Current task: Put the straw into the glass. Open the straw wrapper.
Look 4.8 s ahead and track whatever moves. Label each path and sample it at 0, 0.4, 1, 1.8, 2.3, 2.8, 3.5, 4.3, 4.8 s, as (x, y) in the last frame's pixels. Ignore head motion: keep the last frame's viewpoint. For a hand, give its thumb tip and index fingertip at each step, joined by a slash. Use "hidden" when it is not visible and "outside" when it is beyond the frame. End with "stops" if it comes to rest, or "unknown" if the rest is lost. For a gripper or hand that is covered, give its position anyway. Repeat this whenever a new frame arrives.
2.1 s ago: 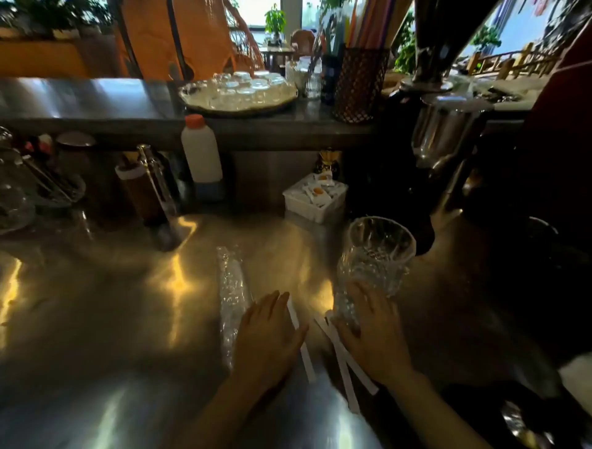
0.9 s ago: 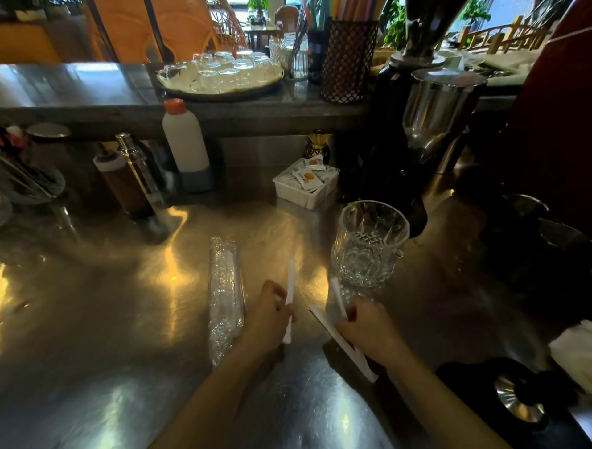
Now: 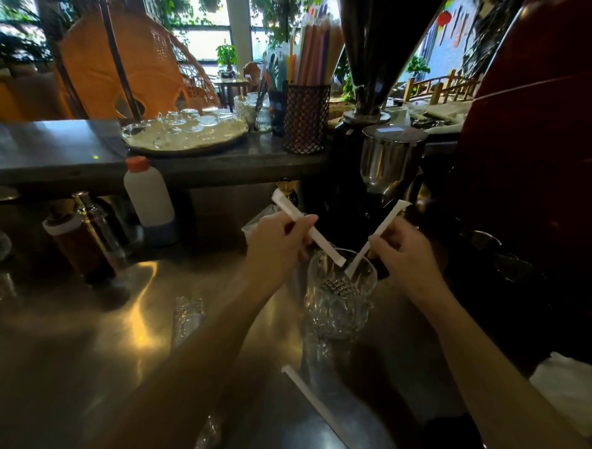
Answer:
white paper-wrapped straw: (309, 229) (326, 267) (324, 284) (324, 284) (324, 284) (324, 284) hidden hidden hidden
white paper-wrapped straw: (376, 239) (342, 268) (330, 286) (330, 286) (330, 286) (330, 286) hidden hidden hidden
white paper-wrapped straw: (317, 407) (317, 407) (317, 407) (332, 424) (345, 264) (339, 288) hidden hidden hidden
clear plastic bag: (189, 338) (189, 338) (189, 338) (189, 338) (189, 338) (189, 338) (189, 338) (125, 391) (125, 392)
bundle of white wrapped straws: (188, 338) (188, 338) (188, 338) (188, 338) (188, 338) (188, 338) (188, 338) (112, 397) (97, 401)
left hand: (310, 216)/(313, 234) (334, 261)/(324, 270) (275, 320)/(271, 305) (271, 397)/(258, 380) (269, 403)/(256, 389) (269, 401)/(257, 388) (240, 394)/(238, 387) (187, 400)/(182, 377) (215, 395)/(198, 388)
right hand: (368, 234)/(366, 230) (340, 266)/(342, 266) (321, 315)/(322, 315) (308, 395)/(309, 381) (342, 252)/(345, 245) (343, 271)/(344, 269) (236, 328)/(239, 327) (212, 380)/(210, 391) (237, 350)/(231, 357)

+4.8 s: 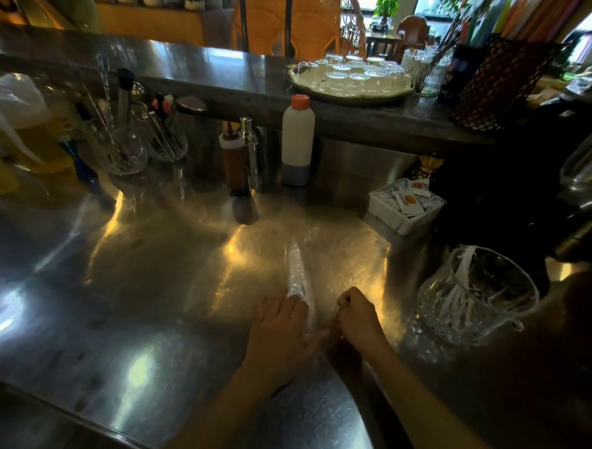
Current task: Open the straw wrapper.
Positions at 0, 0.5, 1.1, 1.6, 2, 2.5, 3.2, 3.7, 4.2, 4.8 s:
clear plastic bag: (301, 294) (316, 283) (314, 302) (313, 300) (315, 294) (310, 286) (313, 287) (312, 267) (291, 234) (291, 218)
bundle of white wrapped straws: (300, 292) (299, 293) (273, 314) (261, 331) (258, 340) (254, 343) (260, 354) (279, 337) (295, 314) (326, 305)
left hand: (319, 330)/(304, 317) (321, 351)/(326, 339) (299, 338)/(294, 337) (293, 338)/(286, 338) (271, 341)/(273, 338) (265, 357)/(270, 341) (387, 212)/(384, 204) (396, 179)/(386, 158) (366, 142)/(361, 141) (376, 211)/(377, 215)
right hand: (342, 302)/(336, 306) (342, 290)/(349, 309) (350, 309)/(353, 313) (372, 284)/(378, 297) (395, 265)/(399, 275) (389, 247)/(391, 258) (372, 231)/(377, 230) (378, 250)/(377, 250) (359, 250)/(357, 251) (371, 226)/(371, 226)

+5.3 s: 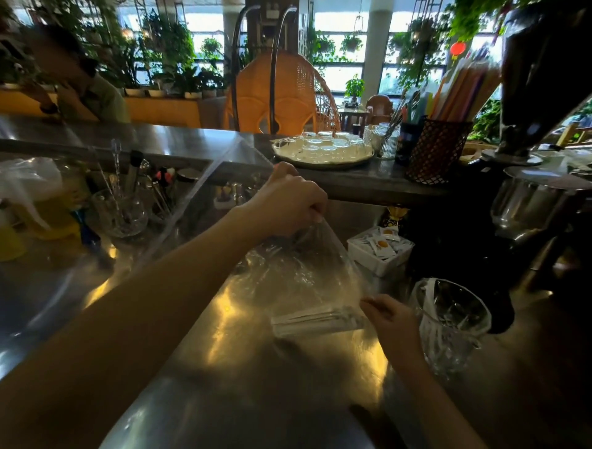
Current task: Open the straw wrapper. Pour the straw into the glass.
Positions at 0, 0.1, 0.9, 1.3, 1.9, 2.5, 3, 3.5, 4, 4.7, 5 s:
clear plastic bag: (268, 255) (274, 256) (277, 296) (298, 305) (295, 294) (296, 295) (300, 288) (342, 234) (447, 211) outside outside
bundle of white wrapped straws: (316, 322) (325, 322) (359, 330) (403, 322) (328, 337) (307, 340) (314, 333) (335, 291) (460, 295) outside outside
left hand: (321, 205)/(323, 213) (314, 203)/(315, 208) (280, 228)/(279, 231) (286, 248)/(287, 250) (273, 234)/(275, 237) (309, 251)/(304, 241) (329, 232)/(326, 237) (357, 166)/(351, 170) (459, 117)/(446, 124) outside (578, 137)/(572, 144)
right hand: (360, 303)/(356, 301) (368, 295)/(366, 293) (406, 276)/(403, 273) (428, 253)/(423, 252) (415, 252)/(411, 255) (411, 268)/(406, 270) (409, 277)/(411, 270) (402, 318)/(401, 315) (579, 314)/(576, 315) outside outside

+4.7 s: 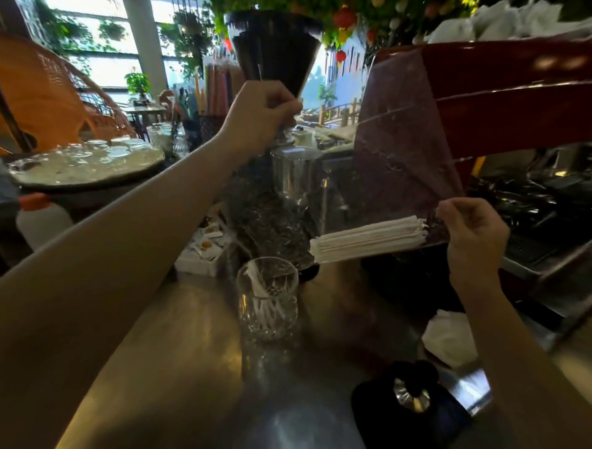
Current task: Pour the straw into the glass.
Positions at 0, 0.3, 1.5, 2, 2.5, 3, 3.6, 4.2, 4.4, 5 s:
clear plastic bag: (328, 176) (328, 184) (309, 187) (300, 173) (281, 161) (271, 166) (259, 142) (197, 234) (189, 296) (152, 414)
bundle of white wrapped straws: (368, 240) (356, 245) (303, 267) (290, 268) (262, 277) (266, 290) stops
left hand: (300, 106)/(297, 113) (288, 123)/(288, 129) (263, 136)/(262, 142) (241, 133)/(243, 137) (203, 129)/(207, 137) (194, 146)/(196, 151) (170, 116)/(169, 118) (139, 182)/(139, 154) (123, 273)/(116, 220) (103, 436)/(81, 400)
right hand: (444, 199)/(446, 200) (430, 199)/(430, 199) (415, 213)/(433, 208) (391, 198)/(392, 200) (371, 174)/(372, 175) (347, 190)/(344, 189) (359, 132)/(359, 138) (303, 186)/(296, 177) (266, 243)/(268, 216) (217, 361)/(208, 340)

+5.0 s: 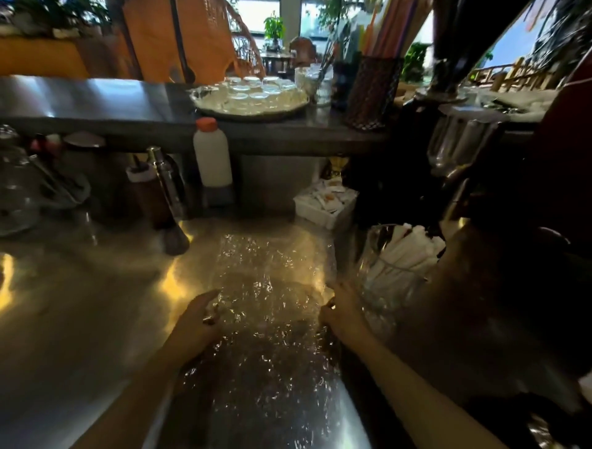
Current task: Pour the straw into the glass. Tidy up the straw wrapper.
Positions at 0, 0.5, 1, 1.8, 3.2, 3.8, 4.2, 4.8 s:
clear plastic bag: (273, 329) (279, 334) (279, 334) (279, 334) (279, 334) (280, 337) (278, 331) (285, 313)
left hand: (235, 328)/(222, 294) (232, 319)/(226, 303) (235, 314)/(227, 298) (232, 315)/(227, 301) (229, 321)/(218, 300) (217, 321)/(219, 325) (216, 328)/(219, 335) (209, 319)/(216, 312)
right hand: (327, 307)/(322, 285) (345, 276)/(340, 270) (393, 229)/(411, 219) (419, 230)/(420, 225) (330, 305)/(332, 295) (334, 306)/(335, 312) (335, 309)/(335, 312) (340, 291)/(334, 284)

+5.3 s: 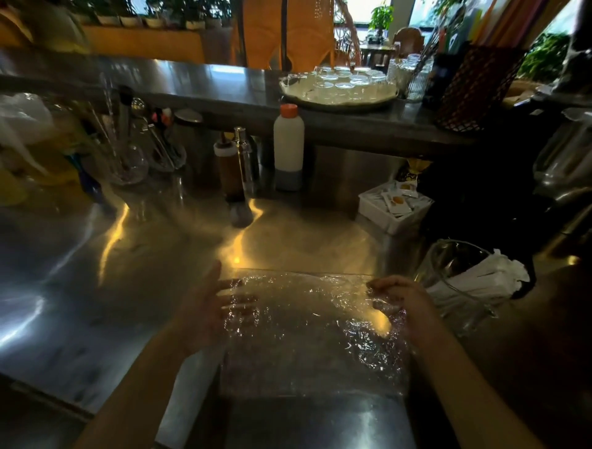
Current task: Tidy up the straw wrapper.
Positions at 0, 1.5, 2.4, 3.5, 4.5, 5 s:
clear plastic bag: (314, 333) (287, 287) (327, 263) (335, 322) (321, 275) (311, 292)
left hand: (228, 266)/(250, 283) (265, 232)/(270, 235) (294, 259)/(297, 263) (251, 296)/(267, 301) (299, 276)/(299, 270) (295, 286)/(291, 279)
right hand: (381, 290)/(372, 287) (336, 270)/(331, 239) (375, 264)/(369, 262) (375, 286)/(374, 279) (361, 281)/(357, 261) (338, 291)/(340, 288)

